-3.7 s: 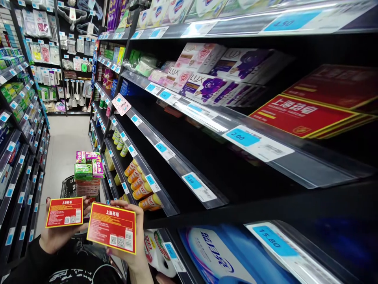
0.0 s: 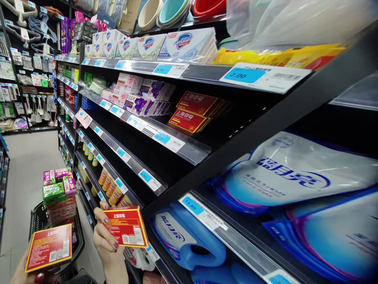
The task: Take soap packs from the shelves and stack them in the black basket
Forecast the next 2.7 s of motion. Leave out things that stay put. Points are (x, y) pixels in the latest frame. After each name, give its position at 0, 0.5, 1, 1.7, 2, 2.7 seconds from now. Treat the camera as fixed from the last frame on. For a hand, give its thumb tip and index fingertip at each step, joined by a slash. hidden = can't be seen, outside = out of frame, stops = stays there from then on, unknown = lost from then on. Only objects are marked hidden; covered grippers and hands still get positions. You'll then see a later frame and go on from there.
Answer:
red Shanghai soap box: hidden (48, 247) (49, 247) (59, 247) (45, 242) (56, 263)
red Shanghai soap box: (125, 227) (90, 221) (92, 225) (85, 226) (54, 249) (60, 243)
right hand: (111, 207)/(106, 209) (89, 247)/(100, 208) (88, 247)/(96, 207) (81, 247)/(76, 199) (45, 277)/(48, 237) (75, 262)/(69, 226)

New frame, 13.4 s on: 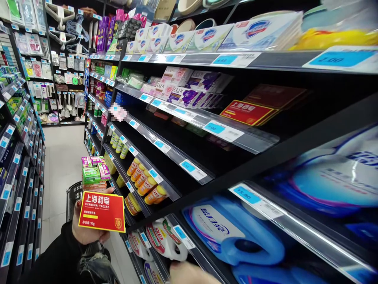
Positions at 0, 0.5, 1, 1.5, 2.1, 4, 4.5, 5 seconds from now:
red Shanghai soap box: (102, 211) (94, 216) (110, 229) (105, 223) (106, 225) (134, 229) (119, 205) (121, 238)
red Shanghai soap box: hidden (117, 233) (157, 215) (183, 249) (201, 261) hidden (128, 222) (138, 249)
left hand: (83, 197)/(112, 191) (88, 208)/(104, 210) (106, 221)/(112, 223) (102, 216)/(106, 211) (103, 218)/(107, 212) (128, 248)/(123, 215) (115, 221)/(109, 201) (118, 243)/(117, 214)

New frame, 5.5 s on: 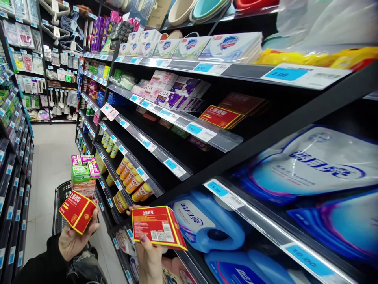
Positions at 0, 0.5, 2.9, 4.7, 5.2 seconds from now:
red Shanghai soap box: (78, 211) (93, 223) hidden hidden hidden
red Shanghai soap box: (157, 226) (113, 227) (91, 205) hidden hidden
red Shanghai soap box: (220, 115) (220, 115) (220, 115) (220, 115) (209, 112)
left hand: (70, 227)/(88, 201) (106, 255)/(107, 229) unknown
right hand: (136, 230)/(132, 213) (105, 243)/(114, 213) (94, 199)/(93, 201) (197, 117)/(192, 122) (234, 77)/(240, 76)

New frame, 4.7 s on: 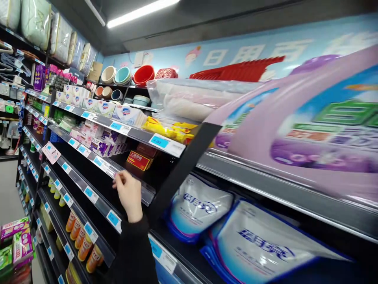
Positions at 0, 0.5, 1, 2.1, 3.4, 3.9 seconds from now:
red Shanghai soap box: (138, 160) (130, 157) (126, 154) outside (71, 273) (35, 282)
red Shanghai soap box: hidden hidden (119, 166) outside outside outside
right hand: (116, 171)/(114, 174) (134, 137)/(137, 136) (114, 171)/(130, 156) outside (81, 266)/(64, 239) outside/(42, 249)

